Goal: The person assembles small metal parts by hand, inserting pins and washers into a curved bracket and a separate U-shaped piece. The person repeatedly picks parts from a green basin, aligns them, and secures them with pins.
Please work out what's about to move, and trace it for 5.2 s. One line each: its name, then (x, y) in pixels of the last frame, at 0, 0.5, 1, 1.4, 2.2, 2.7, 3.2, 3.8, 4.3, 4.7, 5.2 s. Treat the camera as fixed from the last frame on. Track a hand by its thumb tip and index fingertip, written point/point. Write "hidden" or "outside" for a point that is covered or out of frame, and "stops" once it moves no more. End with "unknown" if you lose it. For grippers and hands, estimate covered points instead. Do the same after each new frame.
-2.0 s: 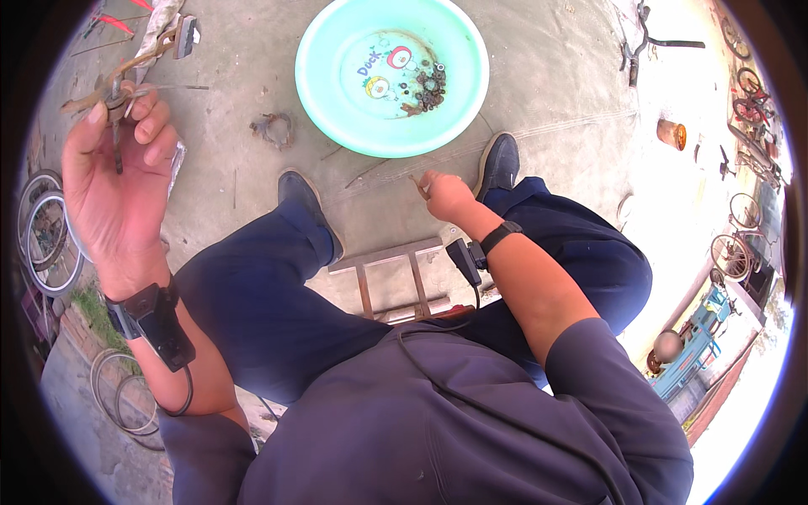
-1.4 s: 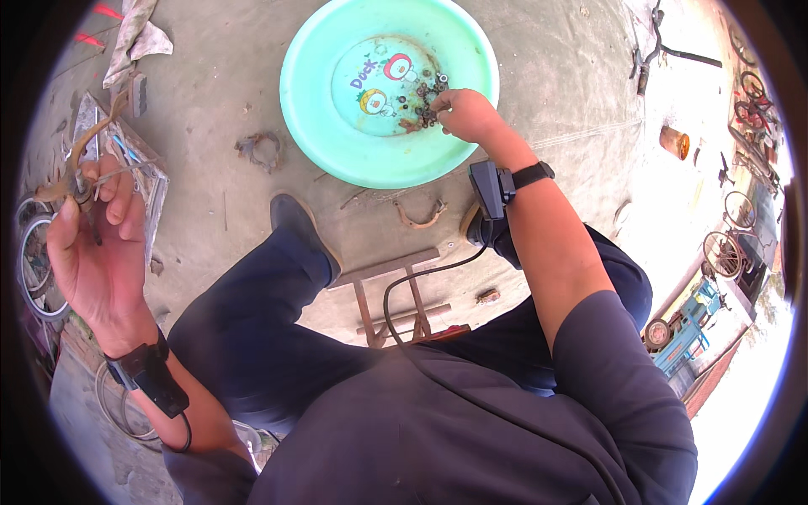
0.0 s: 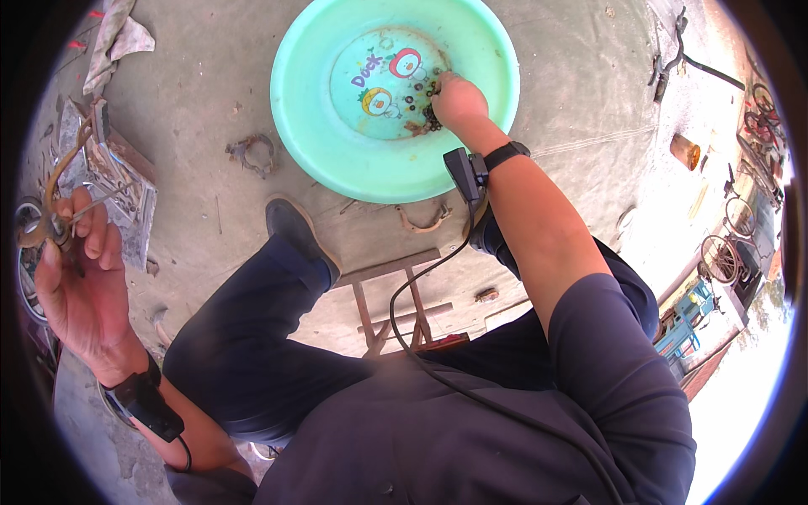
rusty Y-shaped brake caliper arm: (54, 178) (54, 172) (47, 185) (47, 188) (46, 190) (44, 191) (43, 193) (43, 192) (41, 197) (40, 201) (39, 206)
brake pivot bolt with wire spring: (66, 229) (64, 226) (59, 236) (59, 239) (57, 244) (56, 247) (54, 250) (53, 252) (52, 255) (52, 259) (52, 263)
right hand: (436, 97)/(443, 90) (424, 111)/(430, 107) (444, 70)/(449, 68) (407, 127)/(417, 125) (370, 128)/(387, 121) (404, 121)/(425, 125) (378, 132)/(389, 130) (352, 134)/(366, 131) (358, 133)/(373, 129) (389, 123)/(392, 125) (411, 114)/(447, 100)

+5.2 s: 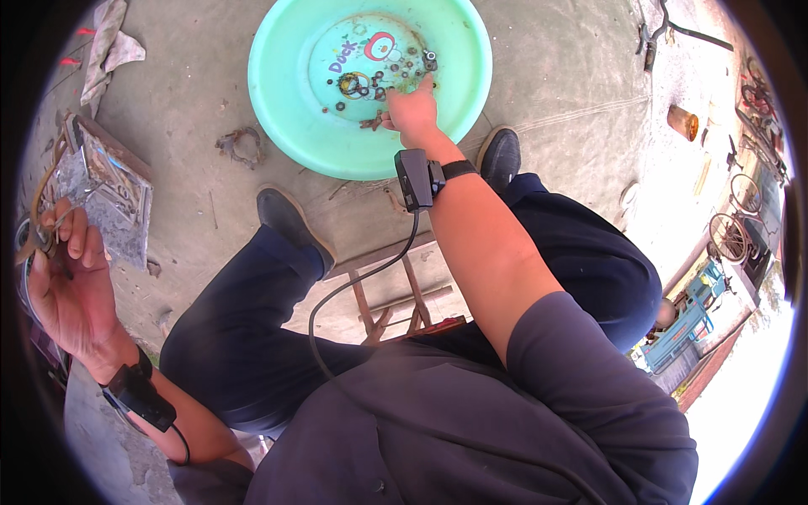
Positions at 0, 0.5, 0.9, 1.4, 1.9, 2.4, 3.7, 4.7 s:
rusty Y-shaped brake caliper arm: (40, 188) (38, 188) (39, 200) (41, 190) (43, 185) (44, 178) (149, 284) (296, 269)
brake pivot bolt with wire spring: (49, 239) (49, 238) (51, 249) (51, 239) (51, 233) (51, 226) (236, 324) (353, 314)
left hand: (45, 260)/(52, 219) (45, 262)/(52, 219) (48, 274)/(53, 229) (48, 264)/(55, 219) (46, 254)/(54, 215) (46, 248)/(56, 208) (190, 345)/(214, 281) (330, 333)/(352, 285)
right hand: (391, 95)/(427, 81) (386, 99)/(408, 83) (402, 89)/(428, 65) (408, 85)/(430, 63) (414, 80)/(428, 66) (420, 79)/(429, 62) (555, 115)/(518, 67) (426, 242)/(293, 229)

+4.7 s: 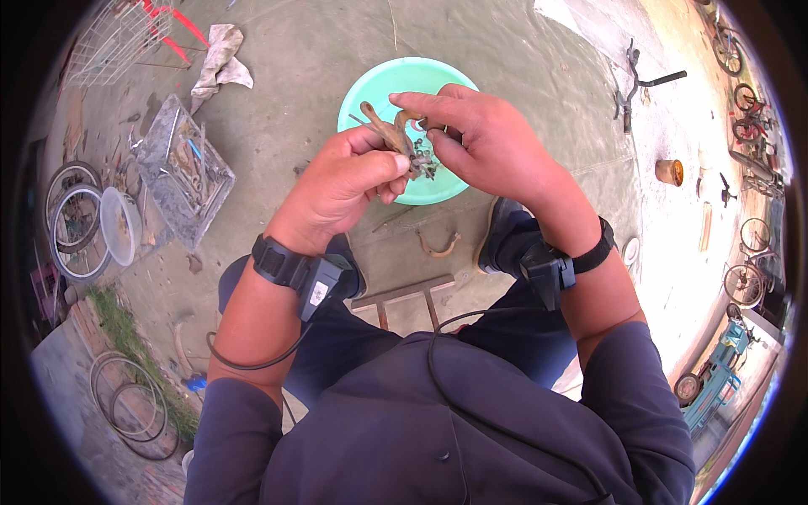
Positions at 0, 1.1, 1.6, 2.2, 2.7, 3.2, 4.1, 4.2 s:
rusty Y-shaped brake caliper arm: (394, 129) (433, 142) (431, 148) (458, 118) (482, 97) (498, 87) (500, 98) (501, 99)
brake pivot bolt with wire spring: (409, 162) (407, 162) (424, 169) (418, 151) (390, 149) (376, 144) stops
left hand: (399, 159)/(410, 154) (415, 182)/(421, 178) (425, 179)/(431, 174) (425, 166)/(428, 157) (381, 150)/(395, 141) (359, 145)/(373, 139) (369, 155)/(378, 136) (370, 155)/(378, 136)
right hand: (442, 135)/(403, 104) (452, 138)/(438, 126) (433, 141)/(419, 124) (448, 113)/(436, 96) (447, 107)/(431, 97) (467, 93)/(449, 79) (461, 108)/(450, 84) (462, 109)/(453, 83)

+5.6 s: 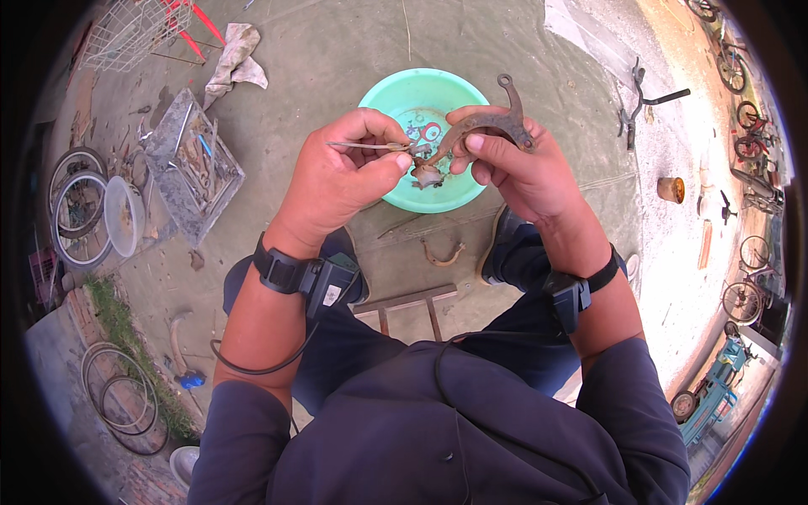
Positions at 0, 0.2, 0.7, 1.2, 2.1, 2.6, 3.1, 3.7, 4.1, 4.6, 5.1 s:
rusty Y-shaped brake caliper arm: (491, 124) (489, 127) (489, 135) (490, 138) (488, 144) (492, 144) (559, 120) (523, 156) stops
brake pivot bolt with wire spring: (404, 149) (403, 150) (410, 155) (412, 155) (418, 160) (420, 161) (419, 152) (425, 163) (428, 169) stops
left hand: (405, 160)/(406, 138) (406, 162)/(405, 141) (413, 167)/(408, 147) (413, 170)/(410, 150) (424, 172)/(416, 156) (427, 174)/(421, 155) (417, 164)/(418, 145) (426, 178)/(431, 156) (430, 183)/(430, 153) (425, 180)/(428, 145) (429, 185)/(430, 149)
right hand: (471, 139)/(452, 123) (467, 146)/(449, 124) (453, 154)/(445, 129) (452, 153)/(448, 132) (454, 164)/(447, 134) (451, 160)/(448, 140) (525, 113)/(493, 118) (452, 184)/(442, 160) (453, 187)/(441, 164) (451, 184)/(440, 157) (458, 187)/(445, 160)

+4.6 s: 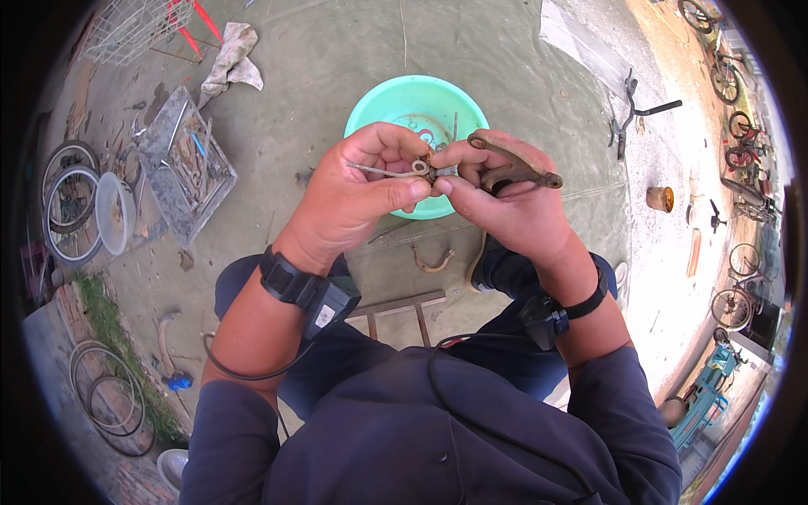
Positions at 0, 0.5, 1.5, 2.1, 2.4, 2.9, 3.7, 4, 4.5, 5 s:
rusty Y-shaped brake caliper arm: (514, 167) (519, 170) (495, 131) (474, 153) (465, 153) (468, 156) (469, 153) (465, 153) (472, 154) (481, 146)
left hand: (422, 186)/(426, 152) (426, 191)/(427, 155) (412, 173)/(410, 143) (419, 178)/(416, 148) (423, 183)/(419, 147) (423, 183)/(420, 147) (425, 187)/(420, 152) stops
right hand: (446, 190)/(437, 164) (453, 193)/(441, 167) (491, 149)/(472, 112) (443, 189)/(436, 156) (443, 187)/(440, 168) (441, 186)/(444, 167) (443, 192)/(448, 169) (443, 196)/(444, 169) (448, 191)/(445, 169) (454, 189)/(452, 168)

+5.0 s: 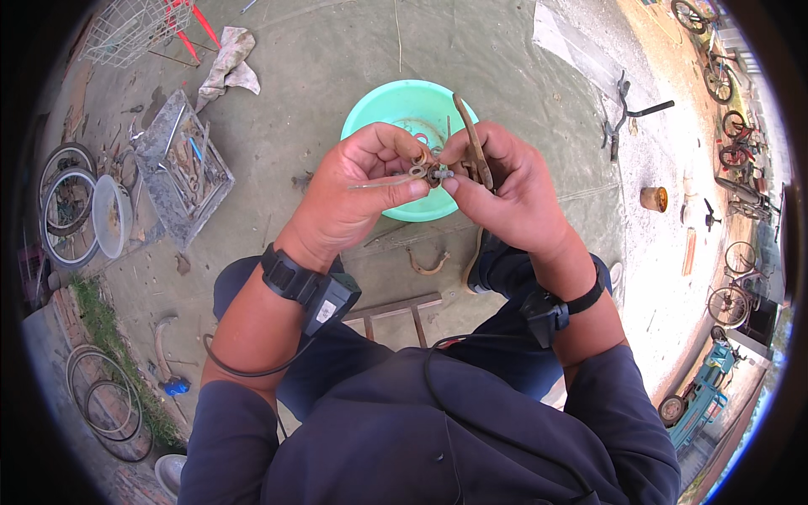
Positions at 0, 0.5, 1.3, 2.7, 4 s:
rusty Y-shaped brake caliper arm: (475, 145) (461, 156) (476, 163) (501, 129) (466, 144)
brake pivot bolt with wire spring: (425, 172) (427, 177) (444, 182) (393, 156) (378, 148)
left hand: (422, 187)/(418, 156) (425, 193)/(422, 160) (437, 200)/(436, 167) (388, 173)/(384, 142) (378, 164)/(378, 132)
right hand: (449, 187)/(446, 166) (443, 197)/(448, 173) (461, 197)/(465, 176) (483, 151)/(487, 138) (474, 139)/(451, 133)

